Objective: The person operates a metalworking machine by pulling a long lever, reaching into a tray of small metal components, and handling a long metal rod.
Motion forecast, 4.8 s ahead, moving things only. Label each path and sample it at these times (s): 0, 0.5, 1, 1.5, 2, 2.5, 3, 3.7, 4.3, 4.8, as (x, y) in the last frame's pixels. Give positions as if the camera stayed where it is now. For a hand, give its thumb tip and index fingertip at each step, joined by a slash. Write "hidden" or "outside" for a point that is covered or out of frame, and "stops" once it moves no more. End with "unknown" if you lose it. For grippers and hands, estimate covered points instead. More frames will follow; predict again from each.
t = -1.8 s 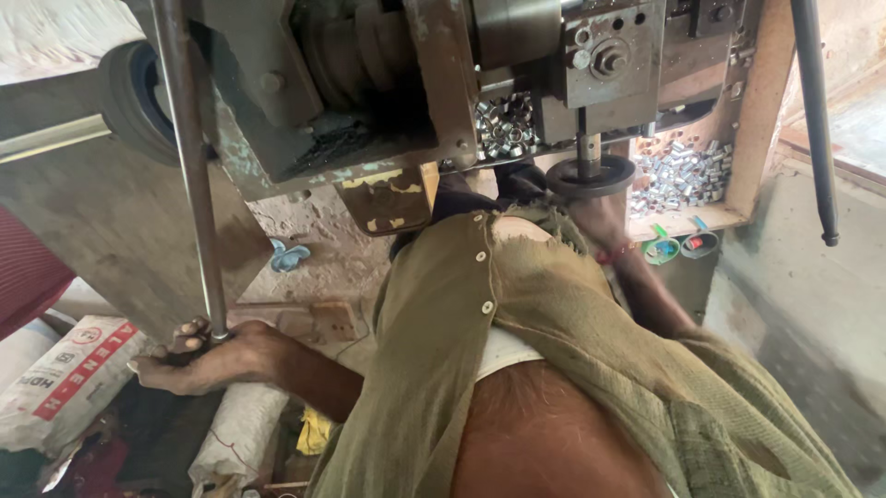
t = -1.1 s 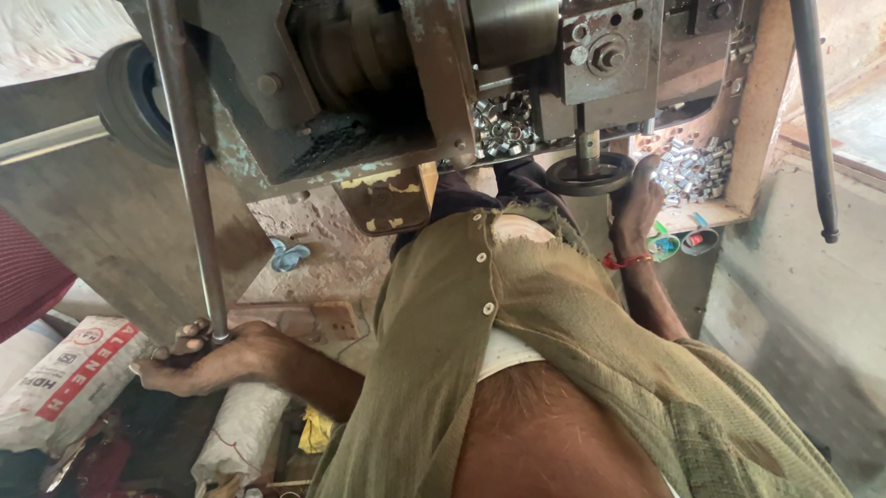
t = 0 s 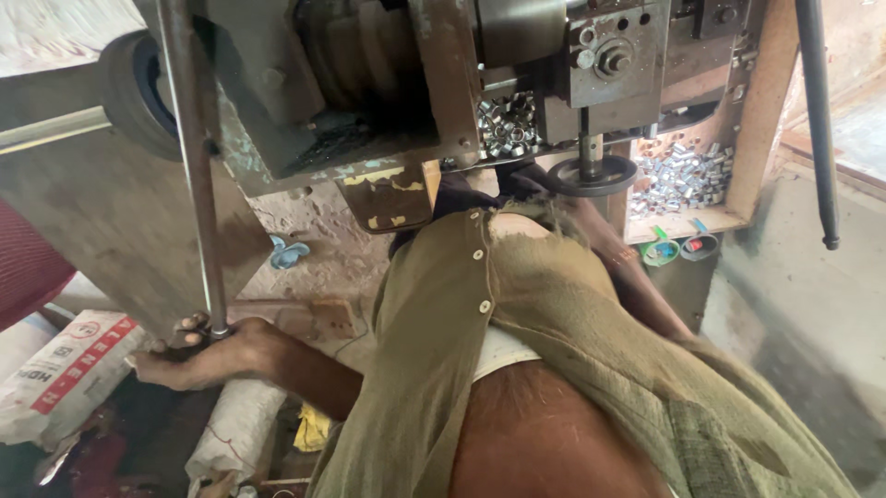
right hand: (553, 200)/(557, 192) (601, 179)/(586, 190) (661, 158)/(614, 185) (612, 170)/(595, 181) (578, 173)/(567, 170) (556, 197)/(558, 178) (661, 159)/(610, 170) (614, 183)/(601, 181) (565, 197)/(551, 178) (606, 181)/(585, 175)

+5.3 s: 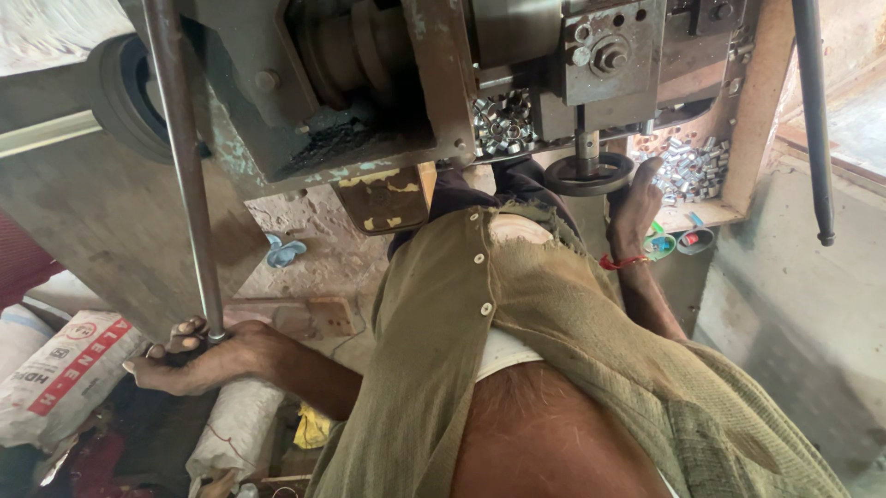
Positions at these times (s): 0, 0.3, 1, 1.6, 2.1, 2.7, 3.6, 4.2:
right hand: (664, 158)/(614, 188) (547, 181)/(550, 181) (567, 177)/(559, 170) (599, 186)/(582, 195) (661, 159)/(614, 184) (618, 172)/(602, 177) (576, 176)/(577, 168) (661, 161)/(607, 172)

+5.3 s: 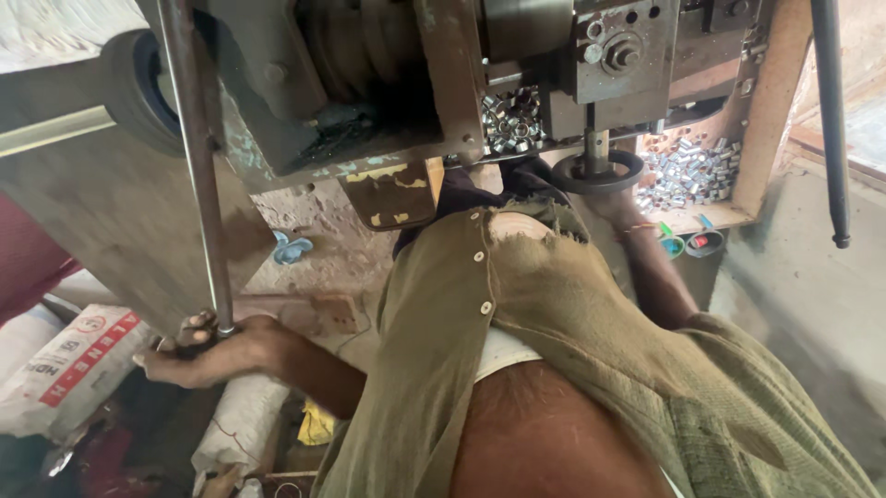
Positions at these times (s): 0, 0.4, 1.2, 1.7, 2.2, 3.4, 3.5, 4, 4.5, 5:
right hand: (568, 173)/(564, 170) (569, 180)/(568, 167) (660, 155)/(615, 164) (622, 190)/(605, 190) (548, 182)/(539, 170) (664, 160)/(620, 174) (604, 177)/(587, 194) (565, 207)/(555, 176) (566, 197)/(580, 180) (637, 169)/(605, 166)

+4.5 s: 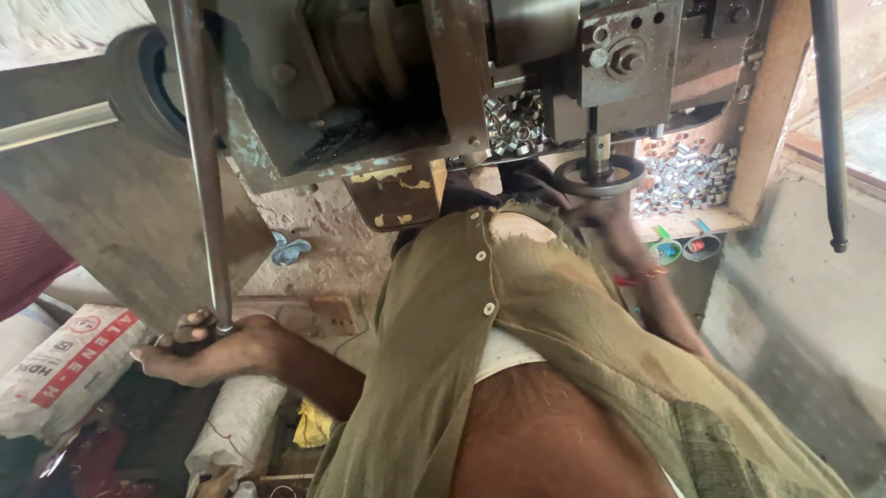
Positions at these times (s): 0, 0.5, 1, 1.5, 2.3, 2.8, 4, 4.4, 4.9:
right hand: (568, 198)/(583, 181) (640, 171)/(608, 167) (673, 162)/(624, 192) (611, 196)/(596, 210) (581, 176)/(576, 170) (666, 162)/(615, 162) (576, 176)/(573, 172) (574, 179)/(573, 167) (671, 160)/(619, 158)

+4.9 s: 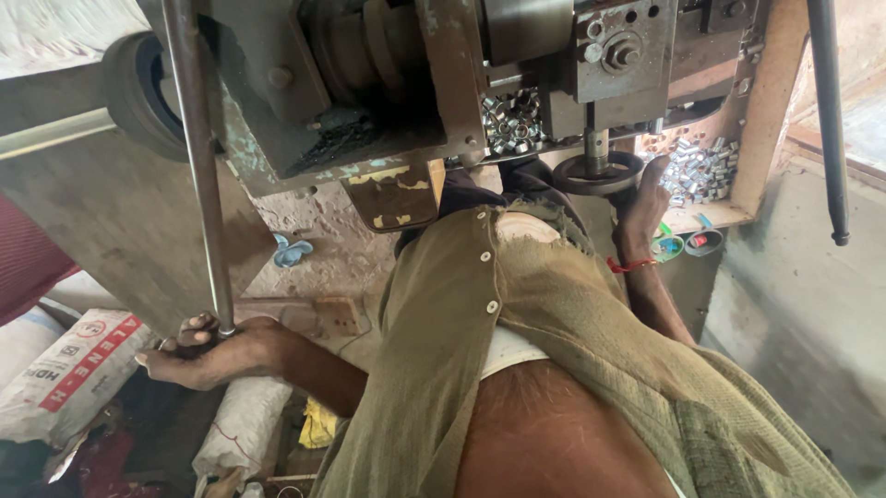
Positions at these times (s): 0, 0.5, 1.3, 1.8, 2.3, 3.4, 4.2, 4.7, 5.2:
right hand: (670, 159)/(617, 158) (570, 189)/(561, 184) (559, 187)/(552, 179) (590, 189)/(577, 187) (676, 154)/(621, 167) (570, 172)/(561, 163) (666, 162)/(620, 158) (642, 177)/(608, 177) (569, 199)/(562, 203)

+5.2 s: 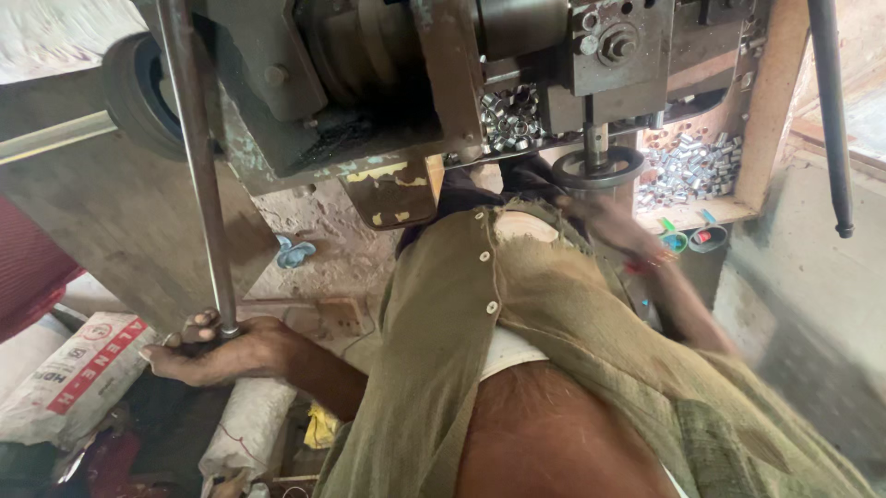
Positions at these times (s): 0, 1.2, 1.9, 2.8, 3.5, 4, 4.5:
right hand: (570, 197)/(563, 201) (668, 158)/(617, 158) (610, 165)/(603, 161) (587, 179)/(579, 164) (669, 153)/(620, 170) (614, 167)/(600, 168) (574, 171)/(570, 169)

